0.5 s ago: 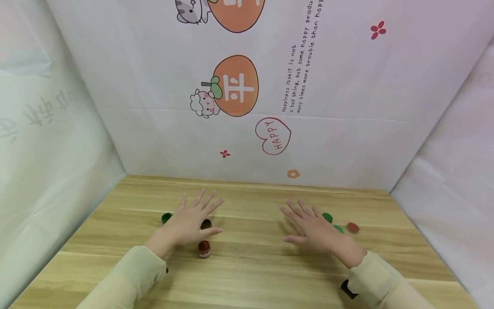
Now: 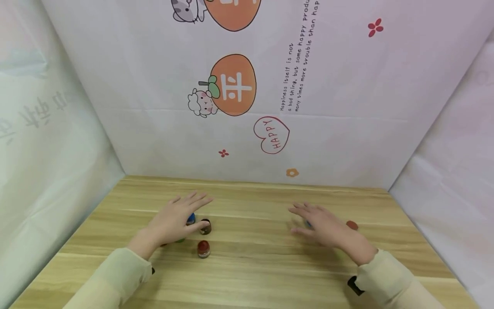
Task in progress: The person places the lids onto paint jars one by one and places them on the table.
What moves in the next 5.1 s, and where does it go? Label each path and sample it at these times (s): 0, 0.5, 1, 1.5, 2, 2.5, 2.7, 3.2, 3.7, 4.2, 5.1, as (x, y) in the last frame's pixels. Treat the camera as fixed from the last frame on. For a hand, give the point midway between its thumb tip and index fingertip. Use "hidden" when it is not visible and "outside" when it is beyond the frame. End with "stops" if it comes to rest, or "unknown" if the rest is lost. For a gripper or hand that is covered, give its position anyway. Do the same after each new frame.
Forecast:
red paint jar: (161, 236) (161, 236) (161, 236) (161, 236) (161, 236) (161, 236) (162, 236) (161, 236) (160, 233) (169, 227) (203, 216)
red jar lid: hidden (322, 237) (322, 237) (322, 237) (322, 237) (322, 237) (322, 237) (321, 237) (319, 234) (311, 230) (297, 221)
left hand: (215, 211) (201, 216) (182, 218) (170, 227) (167, 236) (169, 238) (169, 240) (169, 241) (169, 237) (178, 231) (211, 219)
right hand: (295, 219) (309, 220) (317, 229) (321, 240) (324, 243) (323, 241) (323, 241) (322, 241) (319, 239) (311, 232) (299, 223)

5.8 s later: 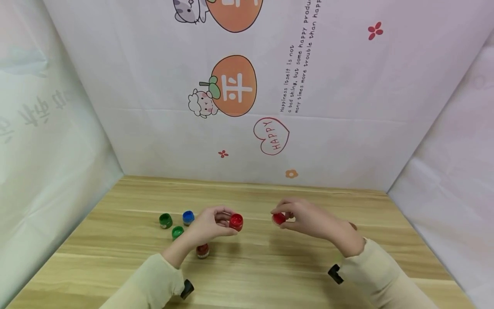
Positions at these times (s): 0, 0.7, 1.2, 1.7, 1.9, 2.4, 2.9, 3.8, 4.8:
red paint jar: (235, 222) (247, 225) (248, 228) (250, 229) stops
red jar lid: (279, 219) (259, 223) (256, 224) (256, 225) (257, 225) (257, 225) (259, 226) stops
left hand: (242, 225) (252, 228) (254, 230) (257, 230) (258, 230) stops
right hand: (281, 222) (261, 226) (257, 228) (257, 229) (258, 229) (260, 228) (261, 229) (262, 228) (258, 222)

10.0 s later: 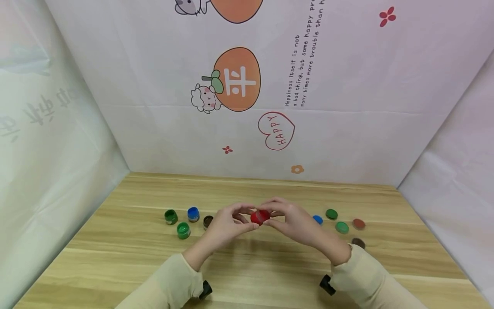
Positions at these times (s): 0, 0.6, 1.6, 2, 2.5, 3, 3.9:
red paint jar: (257, 218) (275, 214) (287, 219) (290, 220) stops
red jar lid: (263, 215) (278, 209) (289, 215) (292, 215) stops
left hand: (262, 217) (237, 214) (192, 220) (192, 226) (192, 233) (191, 233) (193, 224)
right hand: (265, 217) (278, 211) (290, 215) (293, 215) (295, 215) (295, 215) (303, 210)

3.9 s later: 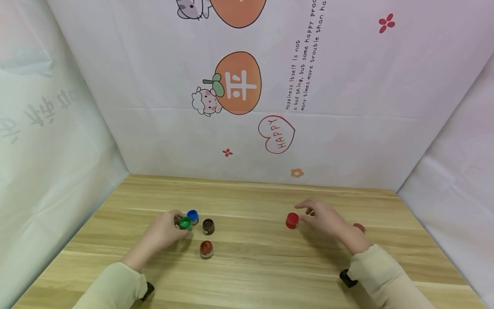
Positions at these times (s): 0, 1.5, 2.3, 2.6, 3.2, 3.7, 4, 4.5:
light green paint jar: (185, 224) (215, 214) (230, 217) (231, 218) (234, 218) (238, 216) (242, 218) (248, 220)
light green jar lid: (342, 231) (342, 231) (342, 231) (342, 231) (343, 230) (338, 226) (331, 222) (309, 219)
left hand: (192, 227) (220, 216) (236, 219) (236, 221) (239, 220) (244, 219) (247, 220) (253, 223)
right hand: (302, 213) (334, 219) (335, 219) (336, 220) (344, 231) (342, 228) (332, 225) (309, 219)

